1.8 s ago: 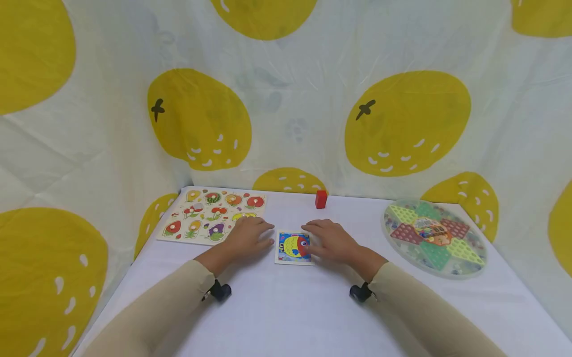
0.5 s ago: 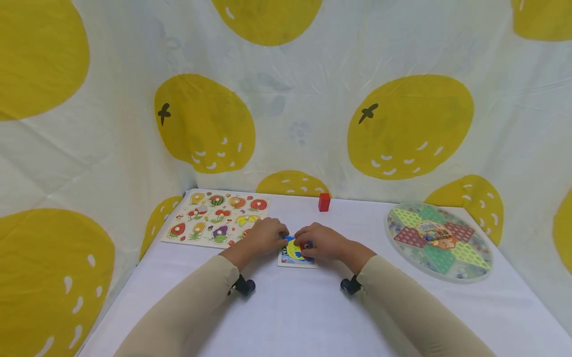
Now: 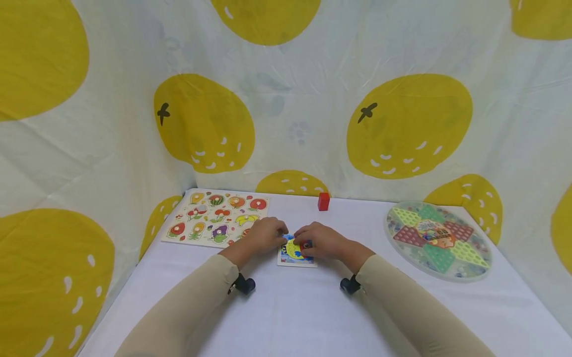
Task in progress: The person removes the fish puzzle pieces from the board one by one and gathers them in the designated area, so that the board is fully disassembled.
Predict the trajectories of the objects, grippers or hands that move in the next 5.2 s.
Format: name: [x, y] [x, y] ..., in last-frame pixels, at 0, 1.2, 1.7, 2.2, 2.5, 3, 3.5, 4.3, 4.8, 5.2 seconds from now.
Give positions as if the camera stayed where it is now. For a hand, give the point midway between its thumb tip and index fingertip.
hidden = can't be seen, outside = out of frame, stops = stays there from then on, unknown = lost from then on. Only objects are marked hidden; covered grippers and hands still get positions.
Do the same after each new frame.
blue and yellow corner puzzle piece: [290, 239] [287, 238] [288, 239] [288, 238] [291, 236] [313, 236] [325, 238] stops
left hand: [293, 239] [289, 255] [290, 261] stops
right hand: [303, 252] [291, 239] [292, 240] [292, 236] [297, 234] [318, 231] [330, 235] [327, 235] [322, 232] [310, 239]

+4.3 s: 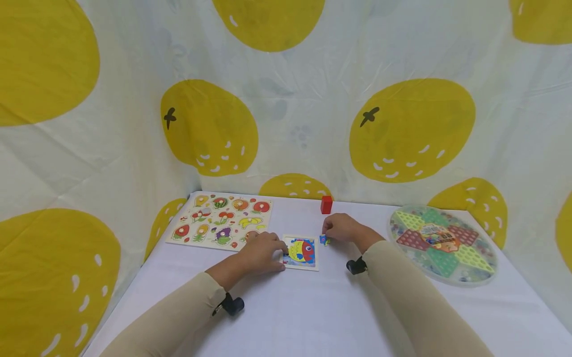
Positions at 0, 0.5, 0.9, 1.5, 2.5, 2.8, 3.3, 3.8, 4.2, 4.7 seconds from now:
left hand: [293, 263] [293, 263] [293, 264] [303, 263] stops
right hand: [330, 237] [325, 235] [312, 241] [303, 245] [303, 246] [304, 246] [304, 245] [303, 240] [303, 237] [315, 233]

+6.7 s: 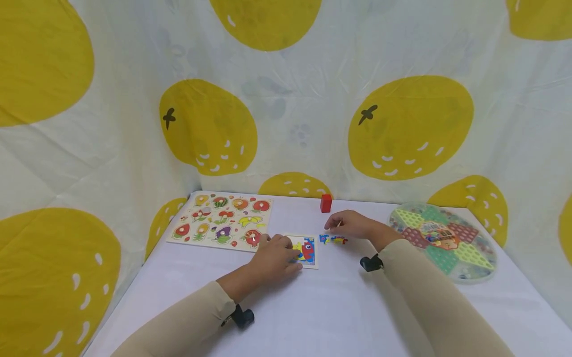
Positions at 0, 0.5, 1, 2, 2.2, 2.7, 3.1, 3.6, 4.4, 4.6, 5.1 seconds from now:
right hand: [333, 233] [314, 240] [312, 244] [312, 244] [312, 245] [312, 246] [311, 246] [310, 248] [313, 245] [313, 243] [314, 239]

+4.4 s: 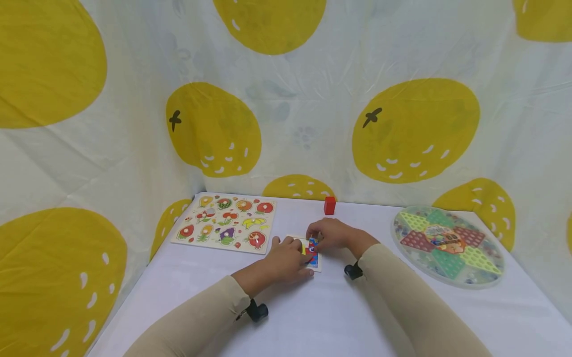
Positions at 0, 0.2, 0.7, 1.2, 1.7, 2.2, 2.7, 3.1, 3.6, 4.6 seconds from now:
blue and red corner puzzle piece: [313, 243] [312, 243] [313, 242] [329, 241] [357, 243] stops
left hand: [319, 268] [319, 268] [319, 268] [319, 268] [319, 268] [319, 268] [318, 268] [318, 269] [317, 269] [299, 274]
right hand: [316, 247] [316, 245] [317, 241] [334, 236] [360, 239] [361, 241] [361, 240] [361, 241] [361, 237] [323, 247]

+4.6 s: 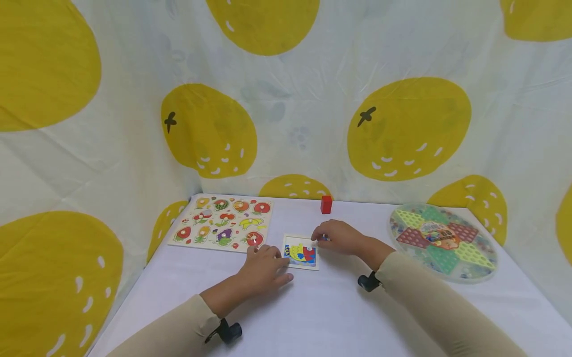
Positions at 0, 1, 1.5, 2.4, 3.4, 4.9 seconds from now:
right hand: [320, 246] [294, 251] [295, 251] [295, 252] [295, 251] [296, 245]

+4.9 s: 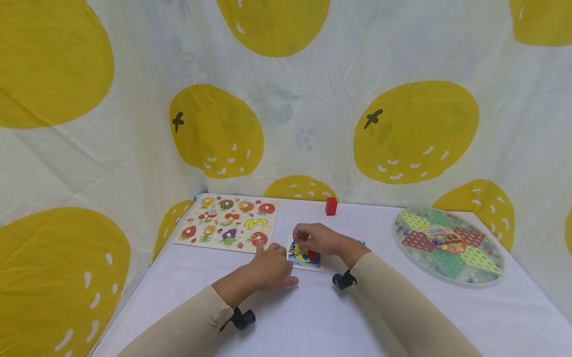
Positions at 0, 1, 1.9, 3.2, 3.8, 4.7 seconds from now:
fish tail puzzle piece: [297, 250] [317, 255] [332, 256] [331, 256] hidden hidden
right hand: [301, 246] [322, 252] [336, 253] [316, 249] [308, 252] [307, 252]

